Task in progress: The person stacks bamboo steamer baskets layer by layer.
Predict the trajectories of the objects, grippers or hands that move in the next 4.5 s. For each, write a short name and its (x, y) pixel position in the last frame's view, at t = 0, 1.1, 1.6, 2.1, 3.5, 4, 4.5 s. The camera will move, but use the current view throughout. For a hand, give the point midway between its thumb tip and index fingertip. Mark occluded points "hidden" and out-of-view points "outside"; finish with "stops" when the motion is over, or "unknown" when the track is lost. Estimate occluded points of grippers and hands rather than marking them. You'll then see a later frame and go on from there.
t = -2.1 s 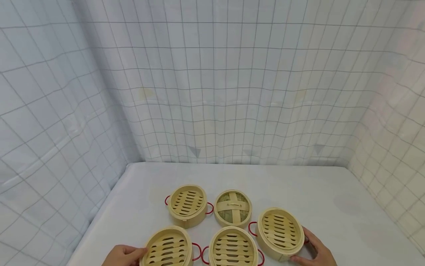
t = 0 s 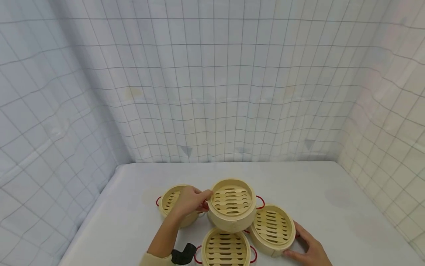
bamboo steamer basket with red handles: (232, 204) (269, 217) (271, 219) (273, 219) stops
left hand: (203, 199) (237, 208) (240, 210) (242, 211) (241, 212) (242, 214) (241, 215)

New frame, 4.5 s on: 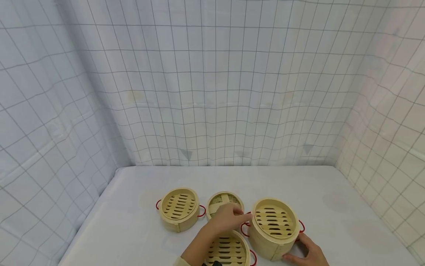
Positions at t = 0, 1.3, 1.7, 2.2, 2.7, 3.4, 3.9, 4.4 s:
bamboo steamer basket with red handles: (230, 250) (230, 250) (225, 251) (225, 251) (225, 251) (224, 251) (222, 248) (219, 242)
left hand: (241, 218) (199, 240) (202, 248) (201, 252) (201, 252) (199, 251) (198, 247) (193, 235)

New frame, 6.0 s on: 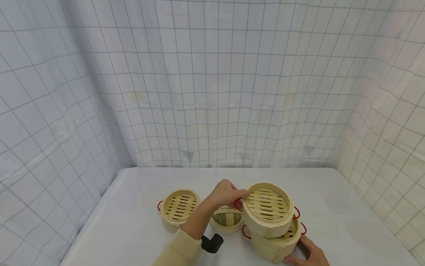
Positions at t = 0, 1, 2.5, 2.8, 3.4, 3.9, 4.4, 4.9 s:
bamboo steamer basket with red handles: (268, 209) (280, 211) (280, 214) stops
left hand: (238, 200) (249, 201) (250, 204) stops

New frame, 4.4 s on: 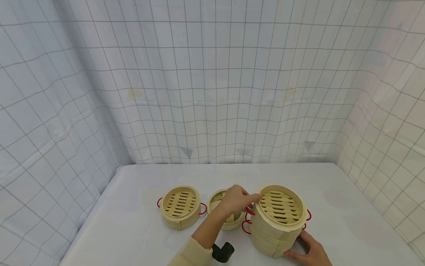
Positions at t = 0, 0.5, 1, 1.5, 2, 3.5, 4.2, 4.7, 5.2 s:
bamboo steamer basket with red handles: (181, 207) (181, 207) (181, 207) (181, 207) (181, 207) (180, 207) (180, 208) (179, 190) (209, 178)
left hand: (251, 202) (251, 201) (238, 197) (199, 195) (162, 192) (160, 201) (160, 201) (156, 188) (184, 172)

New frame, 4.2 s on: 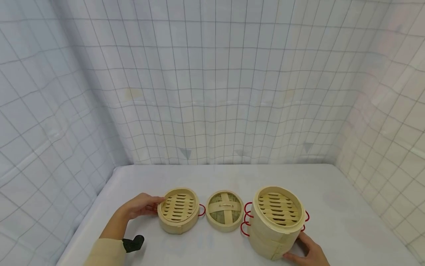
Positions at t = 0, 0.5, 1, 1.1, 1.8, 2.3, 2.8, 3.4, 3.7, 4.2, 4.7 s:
bamboo steamer basket with red handles: (179, 210) (178, 192) (208, 180) (217, 178) (264, 187) (280, 191) (284, 196) stops
left hand: (158, 202) (154, 189) (182, 173) (190, 173) (233, 176) (248, 180) (253, 183) (254, 185) (254, 186) (250, 187) (249, 187)

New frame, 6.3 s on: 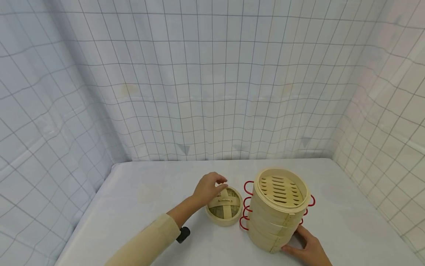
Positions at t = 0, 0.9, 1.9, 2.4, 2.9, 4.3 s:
woven bamboo steamer lid: (224, 205) (224, 205) (224, 205) (215, 174) (224, 157) (287, 180)
left hand: (221, 183) (219, 200) (218, 200) (205, 170) (212, 150) (279, 169)

